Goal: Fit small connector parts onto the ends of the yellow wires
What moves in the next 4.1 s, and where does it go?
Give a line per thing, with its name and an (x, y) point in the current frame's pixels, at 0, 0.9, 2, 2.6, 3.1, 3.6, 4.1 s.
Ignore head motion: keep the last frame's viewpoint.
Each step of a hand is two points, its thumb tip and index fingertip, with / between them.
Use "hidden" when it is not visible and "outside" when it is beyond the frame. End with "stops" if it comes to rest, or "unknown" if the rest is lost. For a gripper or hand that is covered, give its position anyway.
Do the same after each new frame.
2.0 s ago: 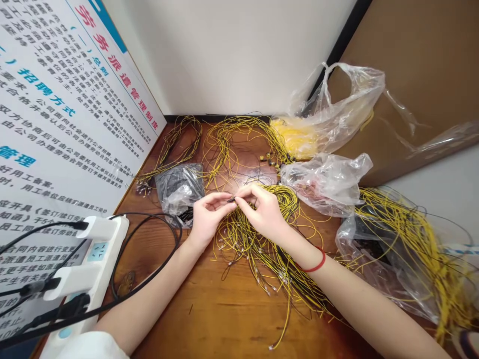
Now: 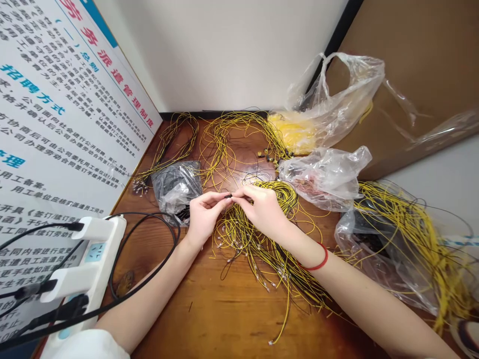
yellow and black wire pair: (236, 207) (236, 206) (236, 208) (235, 201) stops

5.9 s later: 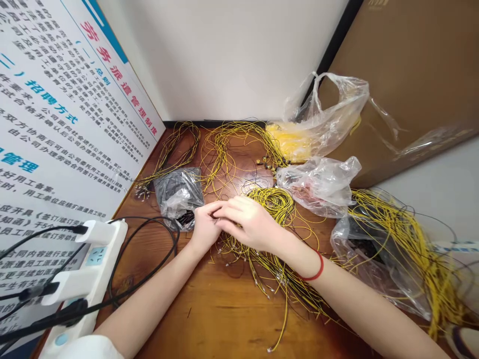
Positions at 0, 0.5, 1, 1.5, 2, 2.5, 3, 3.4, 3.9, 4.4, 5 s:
yellow and black wire pair: (223, 234) (232, 199) (219, 223) (216, 228) (209, 226) (210, 225) (209, 226) (210, 226) stops
left hand: (230, 212)/(234, 212) (235, 207)/(233, 205) (233, 206)/(231, 203) (237, 208)/(228, 197) (231, 201)/(229, 199) (231, 199)/(229, 201) (227, 198)/(227, 201) (227, 198)/(227, 201) (226, 198)/(227, 201) (228, 201)/(228, 201) (230, 204)/(231, 202)
right hand: (218, 217)/(217, 217) (240, 168)/(237, 170) (229, 206)/(230, 203) (235, 202)/(231, 202) (232, 205)/(229, 206) (236, 201)/(231, 197) (238, 201)/(229, 202) (235, 202)/(235, 204) (235, 201)/(233, 207) stops

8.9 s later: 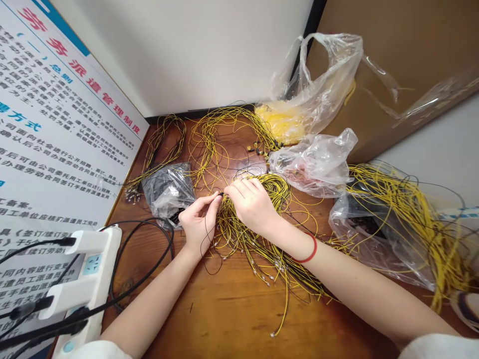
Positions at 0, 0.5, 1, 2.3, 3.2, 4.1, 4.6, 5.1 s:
left hand: (220, 199)/(220, 195) (216, 193)/(217, 193) (217, 195)/(219, 195) (219, 196)/(220, 196) (221, 201)/(222, 197) (213, 191)/(216, 192) (217, 193)/(219, 196) (221, 198)/(225, 199)

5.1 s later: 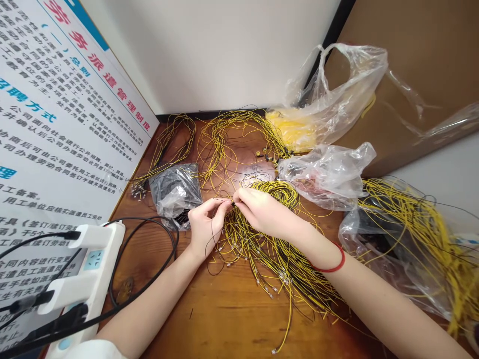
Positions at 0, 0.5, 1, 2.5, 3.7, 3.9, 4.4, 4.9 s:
small black connector: (232, 203) (229, 202) (231, 201) (232, 200) (233, 201) (233, 201) (232, 200) (220, 194)
yellow and black wire pair: (212, 228) (209, 228) (217, 228) (212, 228) (214, 228) (214, 227) (222, 227) (202, 222)
left hand: (229, 202)/(232, 204) (227, 200)/(229, 201) (229, 204)/(232, 202) (229, 202)/(231, 200) (230, 203)/(232, 202) (229, 203)/(232, 201) (233, 205)/(233, 201) (218, 192)/(219, 192)
right hand: (238, 202)/(235, 209) (235, 203)/(232, 209) (237, 203)/(233, 208) (236, 202)/(234, 204) (235, 202)/(234, 208) (236, 202)/(236, 207) (238, 200)/(237, 204) (242, 197)/(241, 200)

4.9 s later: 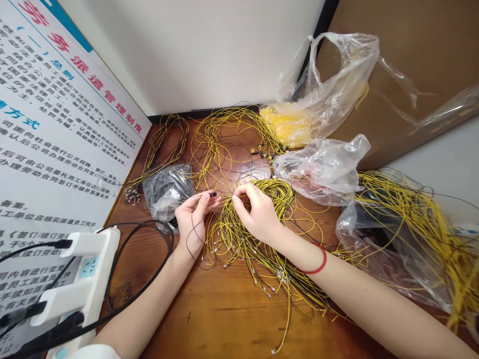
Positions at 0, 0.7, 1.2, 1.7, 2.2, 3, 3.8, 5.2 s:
small black connector: (213, 194) (223, 199) stops
yellow and black wire pair: (195, 224) (203, 228) (214, 227) (213, 227) (213, 228) (206, 229) (206, 230) (200, 227)
left hand: (211, 192)/(213, 193) (220, 200)/(221, 197) (224, 206)/(225, 201) (223, 207)/(225, 200) (225, 206)/(227, 201) (223, 203)/(224, 199) (225, 204)/(225, 202) (220, 198)/(221, 198)

